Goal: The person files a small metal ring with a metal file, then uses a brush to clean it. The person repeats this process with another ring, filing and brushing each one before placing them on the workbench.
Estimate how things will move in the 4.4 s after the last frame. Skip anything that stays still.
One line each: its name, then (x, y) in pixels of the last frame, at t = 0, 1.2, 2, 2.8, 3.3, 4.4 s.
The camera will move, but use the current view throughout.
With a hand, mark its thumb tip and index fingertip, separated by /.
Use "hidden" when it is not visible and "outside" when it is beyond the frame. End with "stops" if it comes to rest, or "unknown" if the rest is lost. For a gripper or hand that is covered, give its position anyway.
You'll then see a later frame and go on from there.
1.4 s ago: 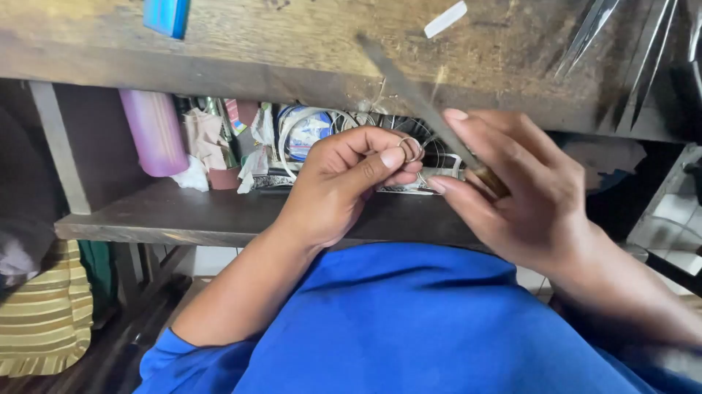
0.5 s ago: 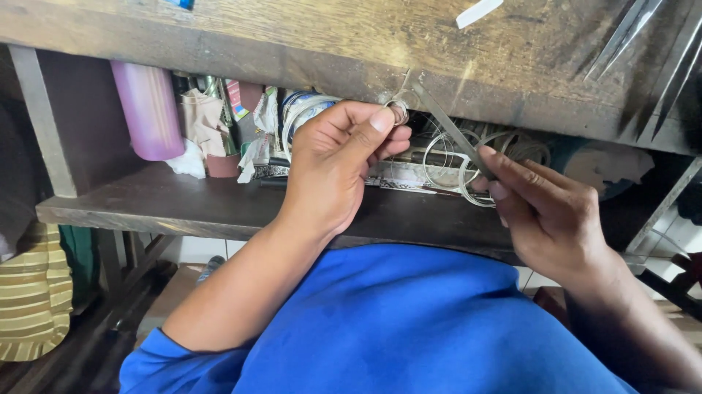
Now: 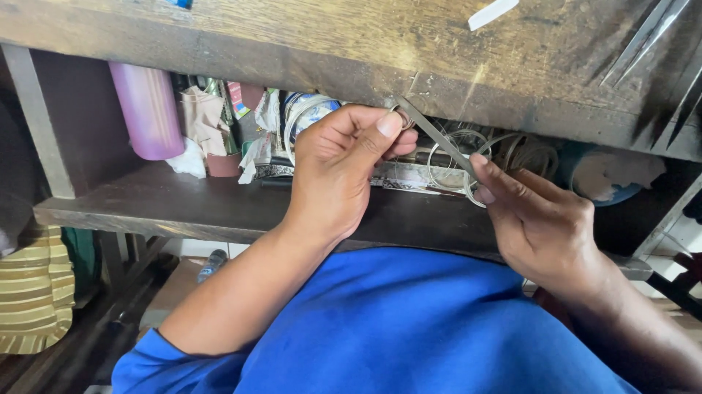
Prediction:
small silver ring: (401, 117) (405, 119) (407, 123) (409, 126) (442, 162) (407, 126)
metal file with wooden handle: (444, 142) (409, 110) (410, 117) (426, 140) (445, 115) (473, 142)
left hand: (393, 122)/(399, 123) (397, 121)/(400, 125) (398, 121)/(403, 129) (398, 123)/(404, 132) (426, 167)/(447, 162) (391, 127)/(396, 134)
right hand: (485, 188)/(482, 163) (461, 155)/(448, 128) (456, 162)/(446, 137) (464, 185)/(462, 165) (462, 182)/(499, 150) (513, 199)/(509, 167)

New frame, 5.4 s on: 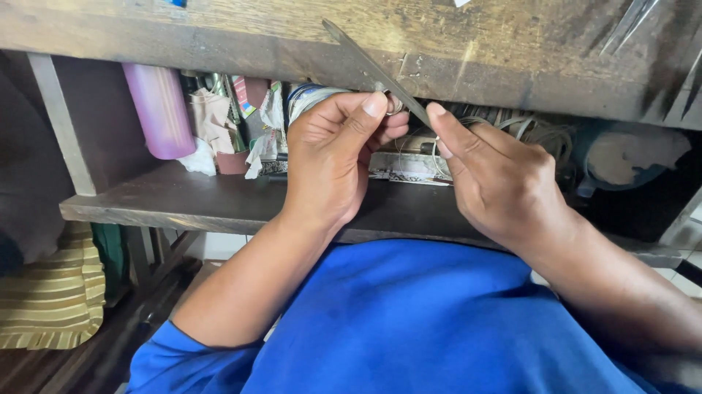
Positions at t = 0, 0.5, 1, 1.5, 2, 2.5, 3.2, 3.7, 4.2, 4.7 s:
small silver ring: (392, 104) (390, 106) (412, 119) (433, 148) (395, 107) (396, 105) (394, 103) (396, 106) (415, 121) (435, 147)
metal file with wooden handle: (395, 89) (394, 92) (413, 60) (401, 85) (444, 113) (427, 114) (411, 104) (413, 114) (432, 72) (407, 79)
left hand: (378, 100)/(388, 108) (378, 102)/(385, 111) (392, 120)/(405, 124) (411, 145)/(434, 148) (383, 111)/(387, 117) (385, 107)/(389, 110) (383, 103)/(388, 111) (385, 104)/(389, 115) (401, 123)/(411, 126) (417, 150)/(429, 154)
right hand: (448, 138)/(440, 111) (447, 146)/(437, 115) (462, 129)/(465, 95) (443, 150)/(448, 107) (492, 166)/(485, 130) (485, 155)/(468, 130) (467, 151)/(453, 125) (466, 163)/(455, 137) (480, 140)/(475, 101) (447, 150)/(454, 103)

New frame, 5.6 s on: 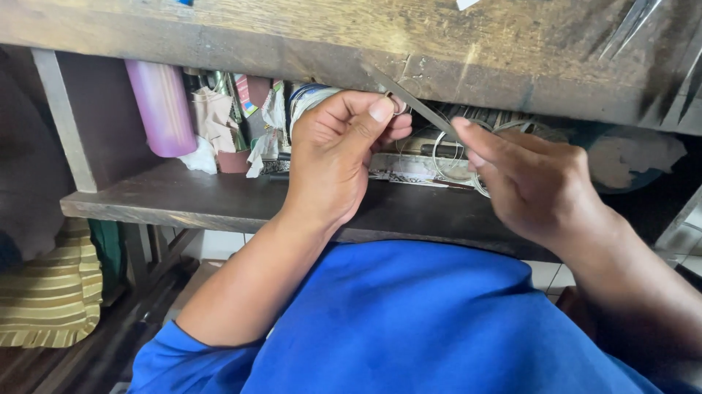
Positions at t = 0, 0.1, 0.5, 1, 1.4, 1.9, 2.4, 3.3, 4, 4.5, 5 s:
small silver ring: (396, 104) (397, 104) (396, 102) (397, 103) (398, 104) (397, 103) (397, 105) (578, 99) (572, 129) (578, 133) (571, 129)
metal file with wooden handle: (424, 111) (396, 93) (413, 102) (405, 94) (410, 106) (404, 96) (400, 90) (693, 9) (671, 21) (659, 21) (650, 18)
left hand: (386, 107)/(390, 110) (388, 104)/(391, 111) (386, 103)/(389, 110) (387, 104)/(388, 110) (387, 104)/(388, 110) (386, 104)/(387, 110) (386, 106)/(387, 112) (563, 110)/(550, 109) (560, 133)/(576, 113) (569, 153)/(590, 138) (568, 150)/(603, 133)
right hand: (480, 151)/(468, 123) (452, 138)/(441, 109) (469, 142)/(456, 120) (458, 140)/(448, 111) (468, 149)/(452, 127) (458, 143)/(444, 115) (452, 144)/(440, 110) (650, 120)/outside (598, 124)/(697, 33) (599, 112)/(688, 23) (584, 122)/(676, 20)

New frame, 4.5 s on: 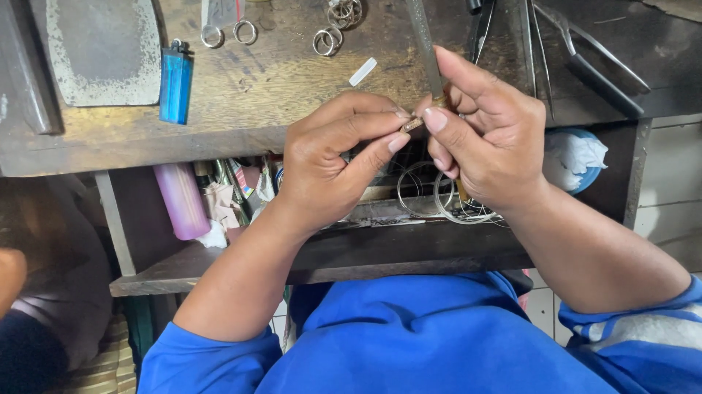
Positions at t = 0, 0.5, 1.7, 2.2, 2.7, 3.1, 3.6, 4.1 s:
small silver ring: (411, 125) (407, 124) (404, 122) (405, 125) (407, 121) (406, 119) (408, 120) (374, 145)
metal file with wooden handle: (427, 53) (425, 53) (422, 59) (424, 59) (424, 59) (426, 61) (421, 58) (354, 84)
left hand: (403, 137)/(406, 123) (404, 136)/(406, 117) (395, 127)/(393, 118) (404, 137)/(398, 122) (407, 137)/(400, 109) (396, 130)/(408, 108) (401, 136)/(406, 111) (370, 155)/(370, 152)
right hand: (431, 112)/(441, 49) (428, 121)/(439, 49) (421, 128)/(435, 56) (424, 122)/(438, 52) (426, 122)/(436, 53) (429, 120)/(439, 53) (420, 123)/(435, 53) (384, 151)/(382, 99)

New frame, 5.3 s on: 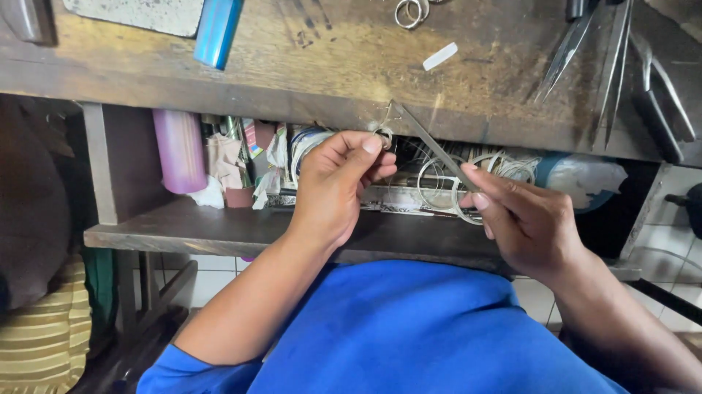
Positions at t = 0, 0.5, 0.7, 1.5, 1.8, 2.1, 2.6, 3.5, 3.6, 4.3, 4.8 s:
small silver ring: (383, 140) (381, 135) (380, 135) (378, 131) (380, 130) (378, 131) (379, 133) (381, 136) (384, 133) (415, 171) (384, 135)
metal file with wooden handle: (439, 151) (432, 160) (422, 155) (389, 134) (390, 132) (406, 157) (398, 147) (405, 155) (383, 121) (373, 119) (424, 147)
left hand: (376, 142)/(379, 147) (374, 139)/(378, 143) (374, 137)/(376, 142) (372, 132)/(373, 137) (373, 132)/(374, 138) (371, 133)/(375, 137) (374, 134)/(374, 136) (374, 133)/(376, 140) (375, 134)/(378, 139) (398, 172)/(410, 175) (376, 141)/(378, 144)
right hand: (481, 197)/(471, 166) (477, 196)/(467, 172) (468, 190)/(456, 168) (438, 169)/(424, 146) (440, 170)/(426, 147) (447, 189)/(435, 168) (438, 177)/(427, 159) (442, 185)/(432, 164) (429, 160)/(418, 136) (427, 175)/(418, 140) (465, 186)/(456, 158)

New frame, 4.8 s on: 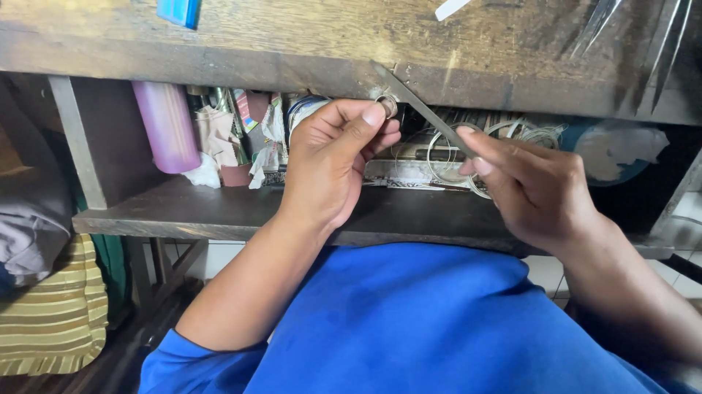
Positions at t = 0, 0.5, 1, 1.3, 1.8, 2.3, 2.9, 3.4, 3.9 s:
small silver ring: (386, 106) (384, 106) (384, 105) (386, 106) (386, 108) (387, 107) (425, 150) (393, 121) (384, 105)
metal file with wooden handle: (433, 118) (385, 101) (383, 94) (406, 116) (398, 110) (392, 95) (383, 90) (409, 77) (439, 135)
left hand: (377, 114)/(380, 117) (377, 106)/(379, 112) (376, 106)/(378, 112) (376, 107)/(381, 115) (376, 107)/(381, 114) (379, 108)/(382, 115) (411, 155)/(423, 158) (385, 128)/(389, 129) (376, 112)/(381, 116)
right hand: (479, 163)/(470, 131) (439, 138)/(425, 114) (432, 139)/(422, 110) (464, 150)/(444, 129) (449, 150)/(434, 125) (443, 143)/(429, 111) (419, 154)/(432, 111) (443, 141)/(448, 99) (488, 175)/(474, 148)

